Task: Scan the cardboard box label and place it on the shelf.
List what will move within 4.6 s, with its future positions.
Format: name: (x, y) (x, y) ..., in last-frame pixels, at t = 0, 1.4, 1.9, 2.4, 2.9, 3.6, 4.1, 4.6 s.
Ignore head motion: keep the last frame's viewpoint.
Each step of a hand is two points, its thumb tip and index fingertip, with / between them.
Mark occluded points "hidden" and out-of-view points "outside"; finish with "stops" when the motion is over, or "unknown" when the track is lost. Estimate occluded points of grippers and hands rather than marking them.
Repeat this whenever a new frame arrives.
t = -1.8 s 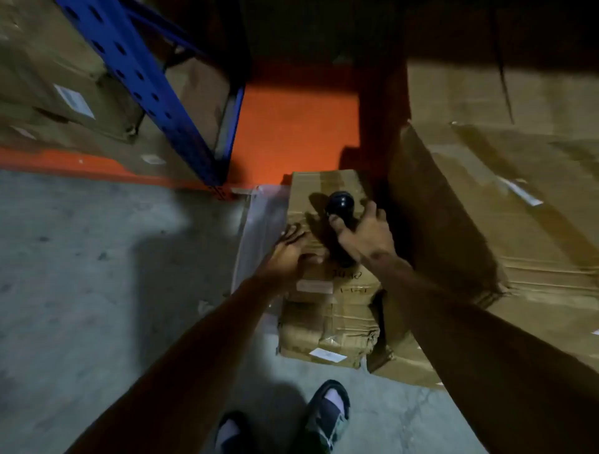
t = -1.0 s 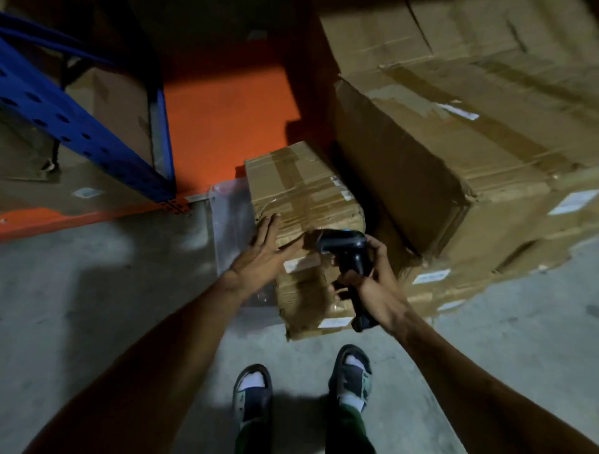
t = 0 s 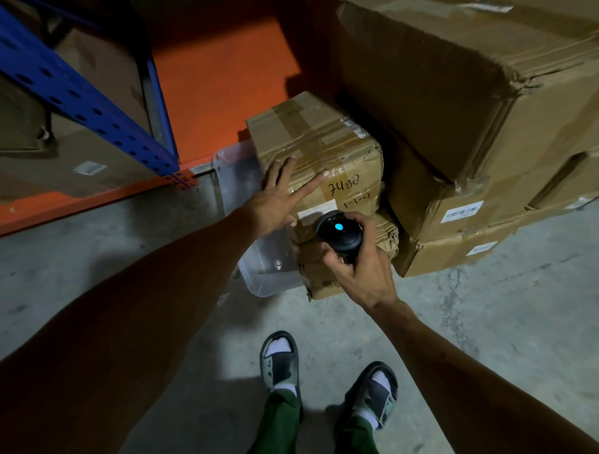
black handheld barcode scanner: (341, 236) (357, 214) (363, 232) stops
small cardboard box marked 7490: (316, 161) (276, 177) (266, 173) (270, 173) (234, 131) hidden hidden hidden
left hand: (291, 218)/(319, 167) (221, 223)/(256, 198) (237, 187)/(214, 155) (252, 186)/(239, 170) (192, 124)/(166, 102) unknown
right hand: (324, 251)/(346, 217) (350, 221)/(374, 196) (280, 163)/(310, 143) (284, 171)/(298, 146) (268, 114)/(289, 71) unknown

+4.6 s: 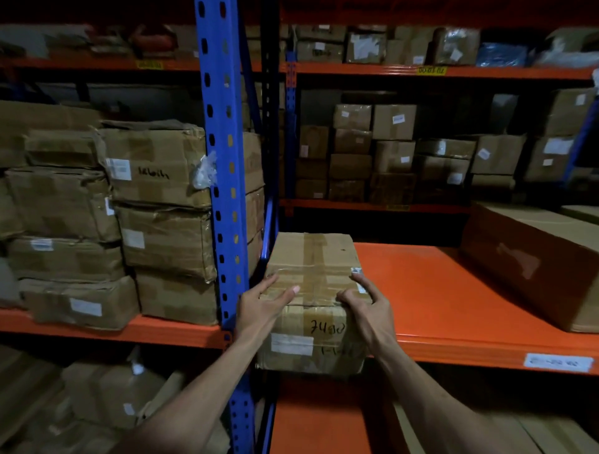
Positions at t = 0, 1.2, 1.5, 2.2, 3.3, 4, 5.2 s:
small cardboard box marked 7490: (313, 301) (292, 274) (294, 275) (292, 288) stops
left hand: (300, 288)/(282, 274) (279, 287)/(283, 254) (288, 307)/(274, 269) outside outside outside outside
right hand: (341, 294)/(348, 273) (308, 280)/(312, 258) (318, 308)/(331, 275) outside outside outside outside

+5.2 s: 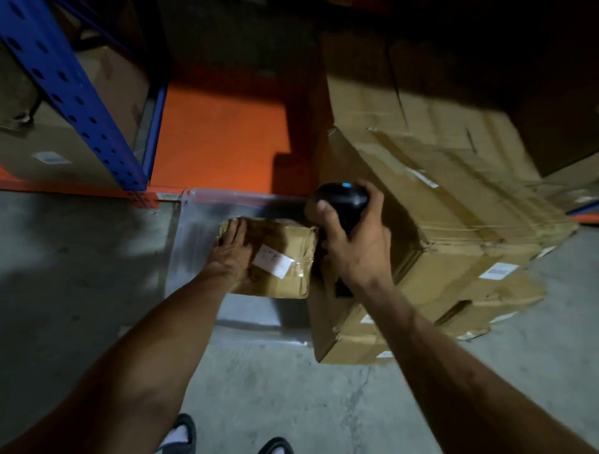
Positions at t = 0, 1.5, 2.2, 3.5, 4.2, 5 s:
black handheld barcode scanner: (343, 206) (432, 207) stops
small worn cardboard box with tilted label: (270, 257) (265, 272) (259, 291) hidden hidden hidden
left hand: (254, 275)/(248, 224) (258, 295)/(254, 247) (241, 300)/(233, 287) unknown
right hand: (323, 203)/(353, 181) (284, 243)/(302, 239) (272, 309)/(293, 293) unknown

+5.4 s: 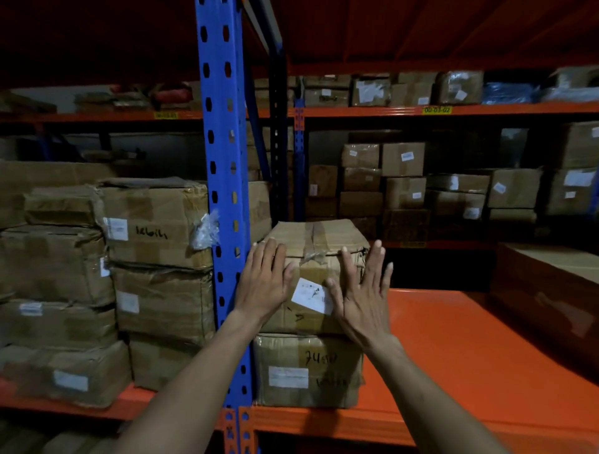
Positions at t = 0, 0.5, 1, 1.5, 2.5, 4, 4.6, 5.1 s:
left hand: (289, 264)/(277, 249) (296, 292)/(281, 256) outside outside outside outside outside outside
right hand: (331, 277)/(350, 245) (342, 296)/(362, 262) outside outside outside outside outside outside

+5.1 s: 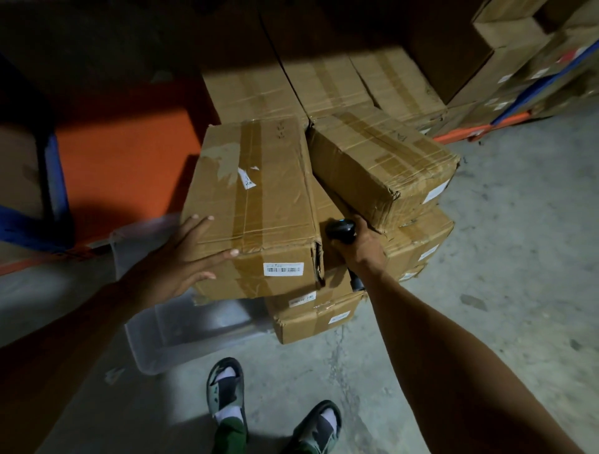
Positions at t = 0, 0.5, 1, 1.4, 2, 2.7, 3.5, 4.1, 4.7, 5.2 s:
black handheld barcode scanner: (343, 234) (349, 248) stops
large cardboard box with torn sticker: (257, 208) (260, 207) (264, 207) (253, 195) hidden hidden hidden hidden hidden hidden
left hand: (214, 271)/(233, 243) (208, 235)/(196, 205) (215, 221)/(199, 198) (174, 214)/(148, 190) unknown
right hand: (334, 240)/(357, 217) (280, 222)/(306, 201) (296, 213)/(305, 189) (316, 193)/(331, 156) unknown

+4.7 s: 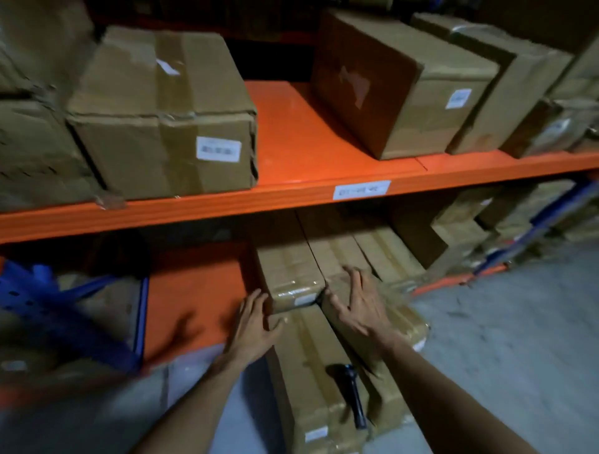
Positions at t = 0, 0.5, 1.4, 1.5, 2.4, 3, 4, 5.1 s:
black handheld barcode scanner: (350, 388) (350, 388) (368, 414) (361, 436) outside outside (342, 410) hidden
taped cardboard box with barcode label: (311, 374) (311, 374) (311, 374) (311, 374) (311, 374) (311, 374) (284, 378) (290, 379)
left hand: (283, 321)/(265, 297) (326, 405)/(308, 389) (322, 414)/(311, 390) (320, 414)/(313, 391) (318, 414)/(313, 391) (317, 420)/(312, 393) (258, 431)/(260, 409) (264, 390)/(259, 375)
right hand: (328, 289)/(344, 265) (351, 394)/(365, 380) (362, 428)/(371, 401) (350, 446)/(363, 420) outside/(338, 447) outside/(339, 446) (333, 412)/(351, 395) (312, 389)/(316, 376)

